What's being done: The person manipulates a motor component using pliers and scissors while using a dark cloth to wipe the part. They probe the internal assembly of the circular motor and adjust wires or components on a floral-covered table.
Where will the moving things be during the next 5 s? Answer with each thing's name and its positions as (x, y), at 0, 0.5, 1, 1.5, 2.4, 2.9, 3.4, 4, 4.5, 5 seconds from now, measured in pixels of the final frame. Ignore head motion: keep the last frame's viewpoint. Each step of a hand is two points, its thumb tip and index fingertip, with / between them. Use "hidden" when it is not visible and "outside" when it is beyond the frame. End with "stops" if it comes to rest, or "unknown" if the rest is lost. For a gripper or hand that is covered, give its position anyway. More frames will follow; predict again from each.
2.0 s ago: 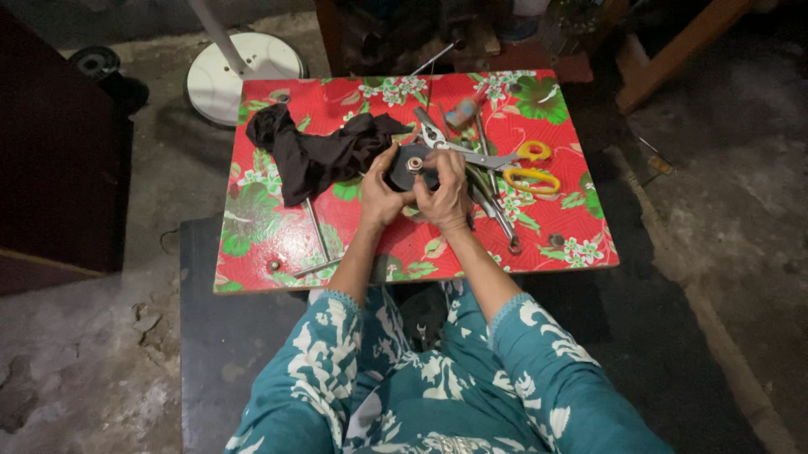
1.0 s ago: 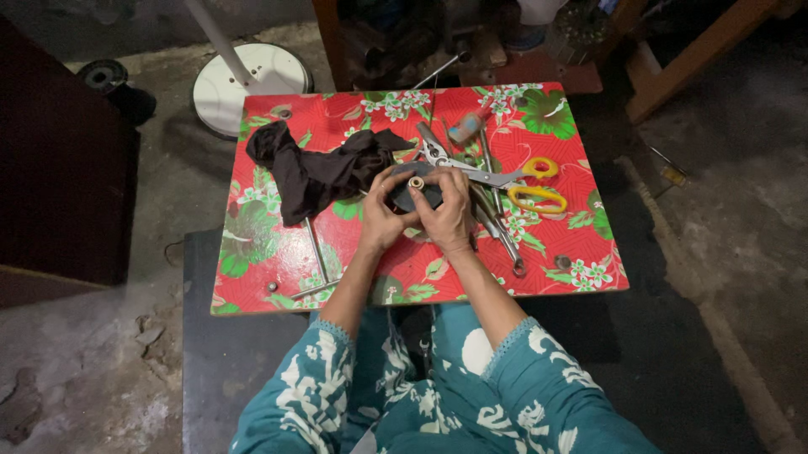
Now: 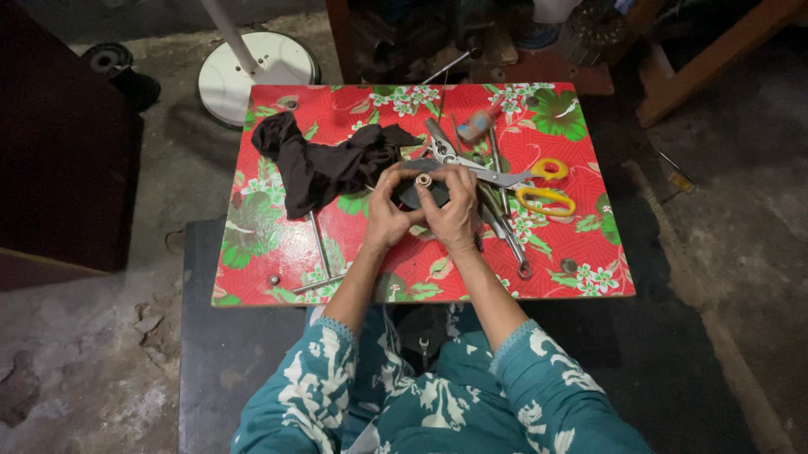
left hand: (428, 204)/(415, 175) (426, 205)/(409, 171) (429, 205)/(405, 163) (430, 207)/(404, 162) (433, 211)/(407, 161) (434, 211)/(409, 160) (435, 210)/(407, 159) (433, 208)/(405, 163) (431, 208)/(403, 156) (432, 206)/(419, 170)
right hand: (419, 186)/(432, 176) (416, 188)/(434, 179) (422, 185)/(440, 175) (434, 192)/(439, 173) (444, 193)/(441, 178) stops

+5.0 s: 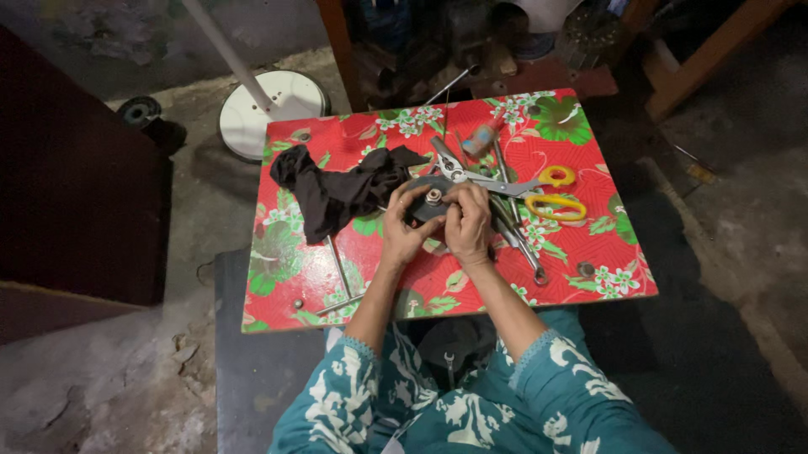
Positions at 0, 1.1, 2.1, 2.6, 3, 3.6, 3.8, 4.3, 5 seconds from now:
black round motor part with metal hub: (432, 199) (426, 212) (411, 209) (409, 207) (407, 210) (391, 206) (393, 207) (417, 202) (427, 196)
metal T-handle socket wrench: (505, 175) (505, 175) (505, 175) (505, 175) (496, 175) (500, 175) (499, 174) (480, 147) (483, 175)
left hand: (442, 221)/(426, 188) (438, 213)/(407, 187) (428, 206)/(395, 194) (397, 193)/(391, 191) (388, 195)/(386, 193) (367, 196)/(378, 194) (367, 199)/(377, 195) (401, 194)/(394, 188) (401, 182)/(411, 180)
right hand: (455, 204)/(449, 201) (461, 204)/(468, 195) (451, 201)/(450, 174) (460, 207)/(463, 196) (451, 203)/(458, 194) (464, 200)/(466, 194) (468, 198)/(466, 199) (465, 171)/(469, 168) (451, 184)/(455, 180)

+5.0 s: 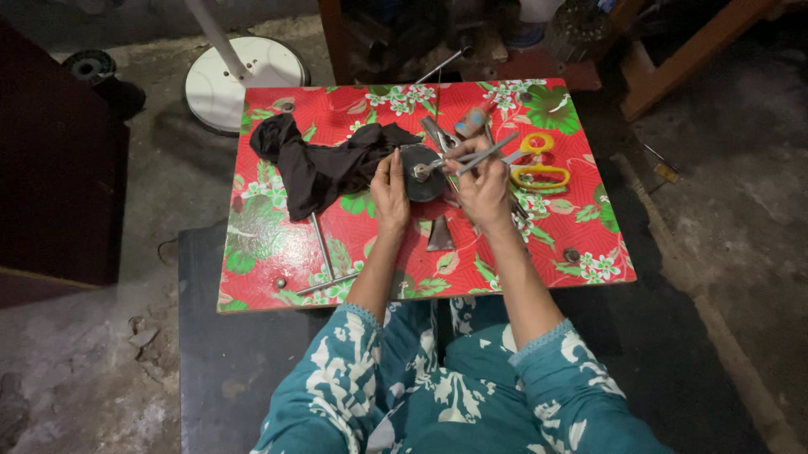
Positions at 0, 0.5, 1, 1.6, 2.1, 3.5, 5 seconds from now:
metal T-handle socket wrench: (486, 153) (485, 148) (483, 141) (491, 151) (471, 132) stops
right hand: (451, 161)/(455, 156) (447, 161)/(452, 154) (448, 159)/(452, 150) (448, 165)/(454, 160) (442, 158)/(447, 171) (443, 145)/(449, 146) (448, 149)/(445, 149)

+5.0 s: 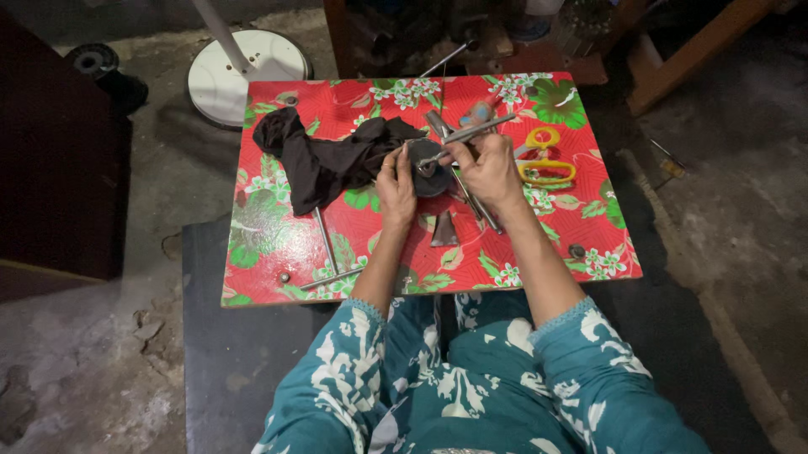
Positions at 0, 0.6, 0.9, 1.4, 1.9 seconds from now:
metal T-handle socket wrench: (478, 129) (470, 123) (466, 119) (490, 110) (475, 115)
right hand: (450, 142)/(447, 143) (444, 137)/(445, 143) (438, 135)/(449, 145) (454, 126)/(452, 134) (443, 135)/(448, 145)

